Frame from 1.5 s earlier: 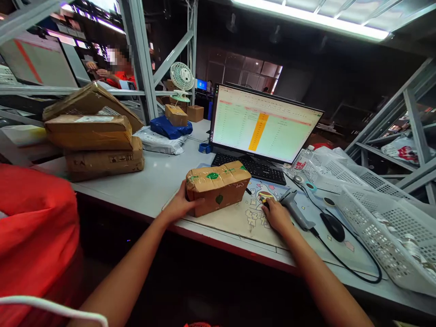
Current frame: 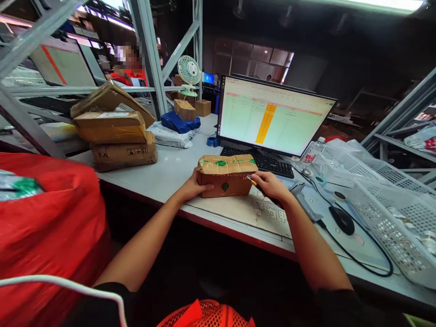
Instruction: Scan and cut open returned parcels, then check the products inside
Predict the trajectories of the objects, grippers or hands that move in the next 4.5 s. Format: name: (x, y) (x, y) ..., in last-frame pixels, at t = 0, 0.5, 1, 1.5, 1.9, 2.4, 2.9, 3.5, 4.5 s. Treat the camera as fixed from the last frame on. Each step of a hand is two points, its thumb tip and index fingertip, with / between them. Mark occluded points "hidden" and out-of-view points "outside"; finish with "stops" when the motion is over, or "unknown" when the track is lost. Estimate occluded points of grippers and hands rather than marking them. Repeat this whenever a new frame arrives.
brown cardboard box with green-printed tape: (227, 175) (222, 176) (223, 180) (221, 181) (224, 173) (218, 179) (224, 179) (212, 179) (214, 182)
black and yellow utility knife: (260, 187) (276, 198) (253, 176) (247, 188) (261, 185) hidden hidden (279, 209) hidden
left hand: (215, 186)/(208, 166) (219, 185)/(222, 162) (221, 189)/(227, 167) (220, 191)/(228, 170) (218, 189)/(209, 158) (213, 192)/(204, 161) (205, 193)/(196, 163) (192, 185)/(193, 169) (206, 175)/(207, 174)
right hand: (249, 177)/(253, 186) (263, 176)/(266, 183) (247, 174)/(245, 174) (244, 189)/(244, 191) (254, 183)/(250, 180) (228, 173)/(229, 172) (270, 181)/(267, 183) (262, 179)/(259, 174) (209, 163)/(212, 162)

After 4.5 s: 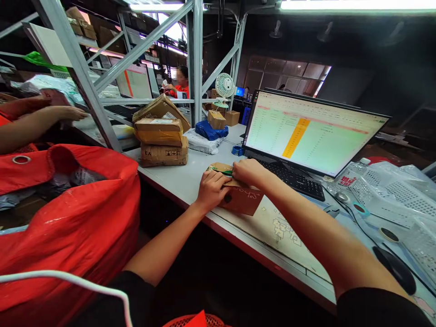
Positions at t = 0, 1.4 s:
right hand: (234, 171)/(236, 171) (241, 167)/(250, 168)

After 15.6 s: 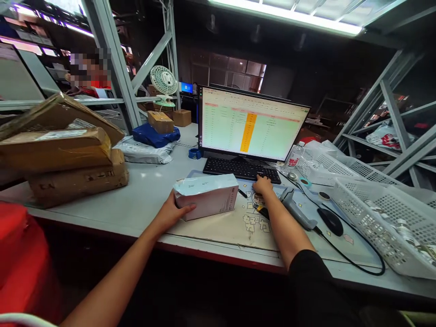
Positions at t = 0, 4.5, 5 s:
right hand: (255, 183)/(258, 176) (222, 205)/(216, 200) (222, 205)/(217, 199)

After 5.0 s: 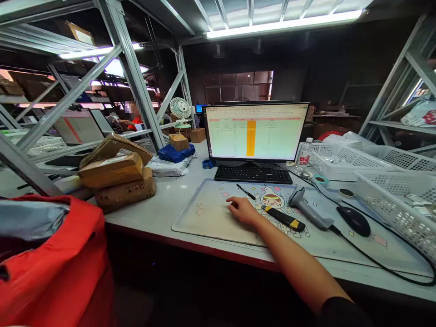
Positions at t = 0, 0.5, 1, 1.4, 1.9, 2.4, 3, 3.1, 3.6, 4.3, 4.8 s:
grey handheld barcode scanner: (308, 208) (308, 208) (308, 208) (308, 208) (308, 208) (308, 208) (301, 196) (294, 189) (266, 186) (307, 202) (307, 202)
white plastic mailer bag with shipping label: hidden hidden (226, 216) (217, 224) (220, 223) (226, 221) (218, 221) (218, 220) (218, 222) (217, 219) (220, 217)
right hand: (229, 206)/(225, 202) (233, 194)/(230, 192) (244, 195)/(244, 188) (222, 216)/(218, 203) (212, 203)/(216, 190) (234, 190)/(236, 184) (296, 205)/(303, 204) (287, 201)/(296, 204) (260, 199)/(264, 199) (275, 180)/(277, 173) (266, 185)/(269, 173)

